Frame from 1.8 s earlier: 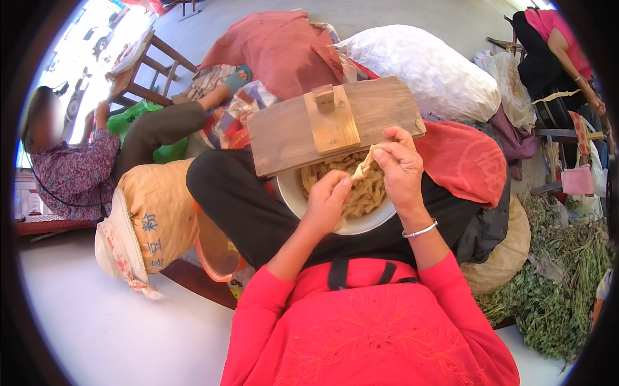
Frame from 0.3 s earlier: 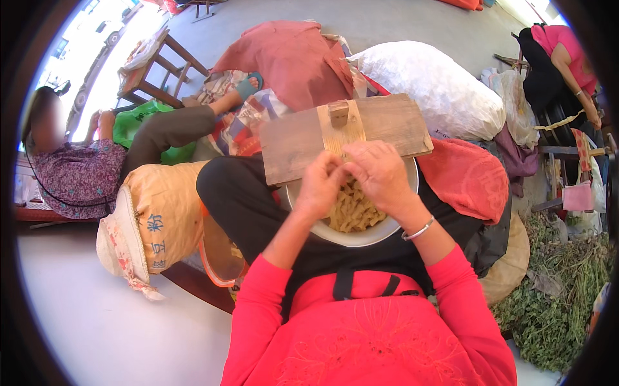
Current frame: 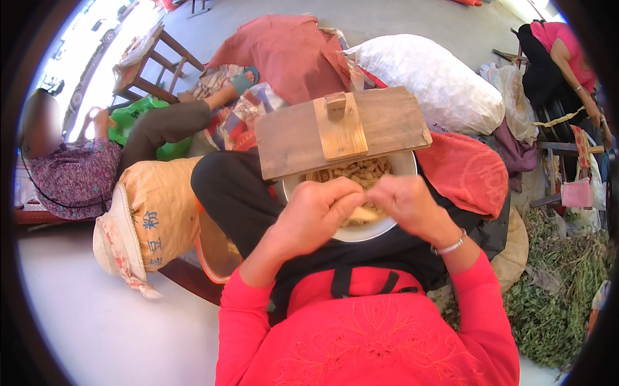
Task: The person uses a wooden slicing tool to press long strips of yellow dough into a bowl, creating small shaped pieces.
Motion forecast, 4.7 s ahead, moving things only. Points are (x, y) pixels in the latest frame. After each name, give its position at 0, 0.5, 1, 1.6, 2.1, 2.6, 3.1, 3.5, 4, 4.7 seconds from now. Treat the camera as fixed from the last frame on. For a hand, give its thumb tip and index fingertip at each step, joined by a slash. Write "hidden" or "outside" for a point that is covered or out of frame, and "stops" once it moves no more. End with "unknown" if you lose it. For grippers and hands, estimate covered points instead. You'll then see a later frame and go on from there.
yellow dough strip: (362, 212) (382, 166) (375, 182) (371, 187) (370, 179) (367, 179) (360, 187) (357, 186) (345, 151) (342, 157)
left hand: (358, 202)/(357, 204) (380, 192)/(383, 159) (362, 188)/(368, 175) (366, 195)/(371, 178) (351, 188)/(354, 197) (355, 190)/(353, 184) (357, 195)/(356, 193) (349, 179)/(349, 187) (330, 150)/(333, 153) (330, 149)/(332, 157)
right hand: (368, 201)/(378, 203) (375, 159)/(368, 146) (368, 179)/(364, 185) (367, 182)/(357, 183) (377, 174)/(376, 168) (367, 186)/(366, 171) (375, 185)/(365, 184) (365, 196)/(357, 185) (364, 148)/(360, 148) (351, 154)/(354, 144)

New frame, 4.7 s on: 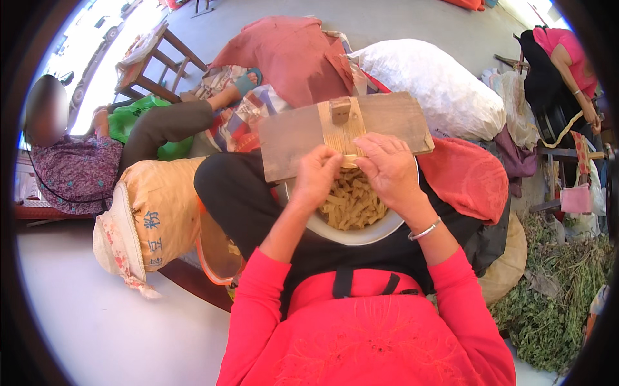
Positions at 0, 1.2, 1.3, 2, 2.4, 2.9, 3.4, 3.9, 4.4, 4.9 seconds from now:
yellow dough strip: (350, 160) (369, 183) (370, 185) (369, 187) (362, 194) (374, 189) (369, 185) (360, 193) (361, 180) (356, 157)
left hand: (338, 152)/(340, 159) (365, 196)/(364, 195) (355, 195)/(359, 188) (368, 188)/(367, 176) (350, 203)/(352, 197) (360, 201)/(364, 192) (363, 201)/(360, 203) (350, 187)/(350, 204) (356, 175)/(356, 190) (343, 157)/(346, 164)
right hand: (359, 157)/(362, 147) (372, 183)/(382, 186) (366, 188)/(374, 193) (371, 191)/(367, 187) (389, 173)/(387, 165) (373, 195)/(372, 187) (375, 194)/(371, 182) (373, 199)/(367, 178) (372, 181)/(368, 178) (374, 158)/(370, 159)

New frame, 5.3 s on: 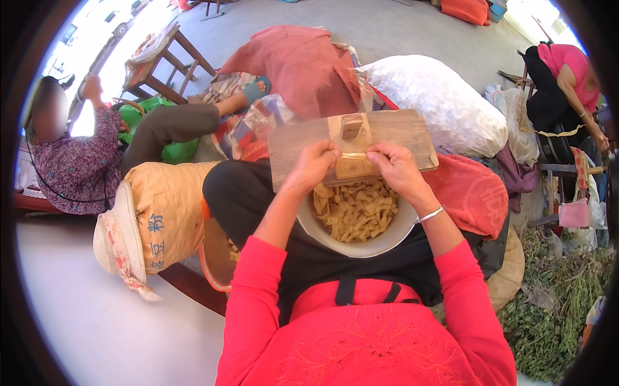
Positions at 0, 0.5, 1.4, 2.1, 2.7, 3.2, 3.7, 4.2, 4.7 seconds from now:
yellow dough strip: (353, 155) (388, 158) (375, 189) (372, 206) (372, 206) (368, 195) (353, 154) (353, 159) (363, 187)
left hand: (338, 152)/(339, 155) (360, 175)/(361, 179) (371, 208)/(373, 204) (373, 216)/(371, 200) (358, 218)/(365, 224) (359, 195)/(363, 190) (339, 153)/(341, 156) (338, 155)/(334, 153) (339, 170)/(344, 166)
right hand: (371, 155)/(369, 154) (364, 168)/(365, 166) (375, 194)/(379, 193) (368, 211)/(362, 210) (385, 189)/(382, 183) (377, 189)/(372, 185) (374, 152)/(372, 151) (367, 158)/(368, 156) (378, 195)/(371, 187)

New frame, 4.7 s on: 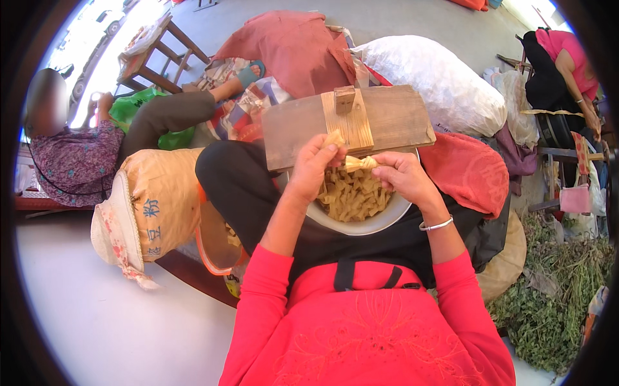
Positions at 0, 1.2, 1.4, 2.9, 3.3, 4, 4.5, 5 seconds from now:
yellow dough strip: hidden (318, 183) (321, 190) (320, 217) (313, 189) (365, 190) (384, 146) (383, 173)
left hand: (334, 146)/(340, 142) (217, 234)/(215, 234) (208, 219)/(205, 214) (268, 215)/(274, 194) (382, 223)/(391, 206) (373, 148)/(368, 158) (383, 165)/(390, 148) (369, 176)/(375, 164)
right hand: (375, 171)/(368, 163) (334, 201)/(331, 198) (335, 193)/(333, 190) (398, 238)/(401, 237) (394, 221)/(401, 219) (376, 208)/(373, 214) (386, 145)/(378, 130) (377, 167)/(368, 176)

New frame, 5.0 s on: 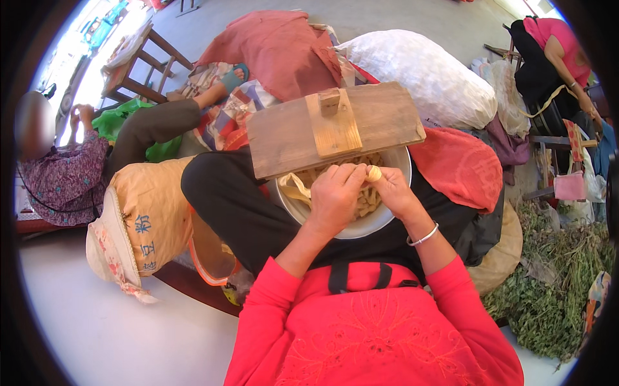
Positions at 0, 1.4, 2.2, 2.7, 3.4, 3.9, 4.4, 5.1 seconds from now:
yellow dough strip: (372, 174) (359, 166) (334, 136) (336, 127) (354, 209) (365, 270) (361, 159) (359, 183)
left hand: (357, 178)/(364, 166) (347, 178)/(343, 175) (318, 136)/(320, 140) (319, 127)/(321, 131) (338, 173)/(343, 177) (349, 234)/(350, 223) (361, 176)/(365, 171) (345, 188)/(349, 178)
right hand: (365, 169)/(357, 178) (364, 168)/(368, 171) (351, 130)/(349, 133) (355, 125)/(355, 125) (337, 158)/(348, 159) (370, 274)/(346, 272) (365, 169)/(372, 168) (354, 186)/(351, 194)

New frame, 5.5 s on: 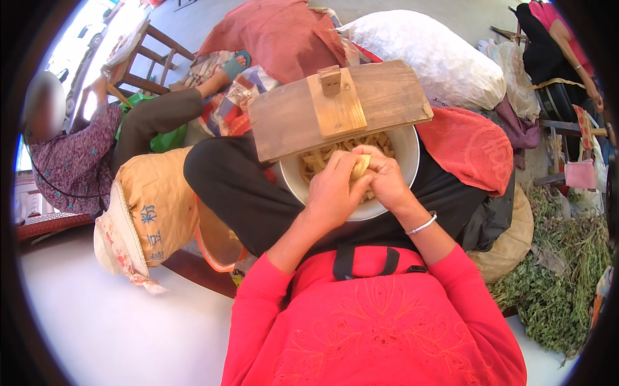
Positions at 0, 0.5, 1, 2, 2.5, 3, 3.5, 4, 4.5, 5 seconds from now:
yellow dough strip: (361, 166) (351, 169) (362, 163) (336, 127) (365, 175) (365, 133) (363, 160) (363, 141) (351, 163) (353, 137)
left hand: (362, 175)/(360, 160) (337, 179)/(335, 177) (353, 166)/(348, 163) (323, 126)/(324, 126) (351, 164)/(352, 162) (370, 151)/(375, 136) (358, 169)/(359, 151) (359, 145)/(356, 142) (331, 173)/(330, 168) (342, 136)/(341, 136)
right hand: (357, 170)/(349, 167) (372, 165)/(372, 143) (372, 165)/(370, 164) (356, 126)/(353, 117) (374, 168)/(384, 170) (366, 133)/(360, 121) (360, 157)/(350, 165) (366, 150)/(362, 145) (382, 140)/(376, 126) (365, 132)/(362, 131)

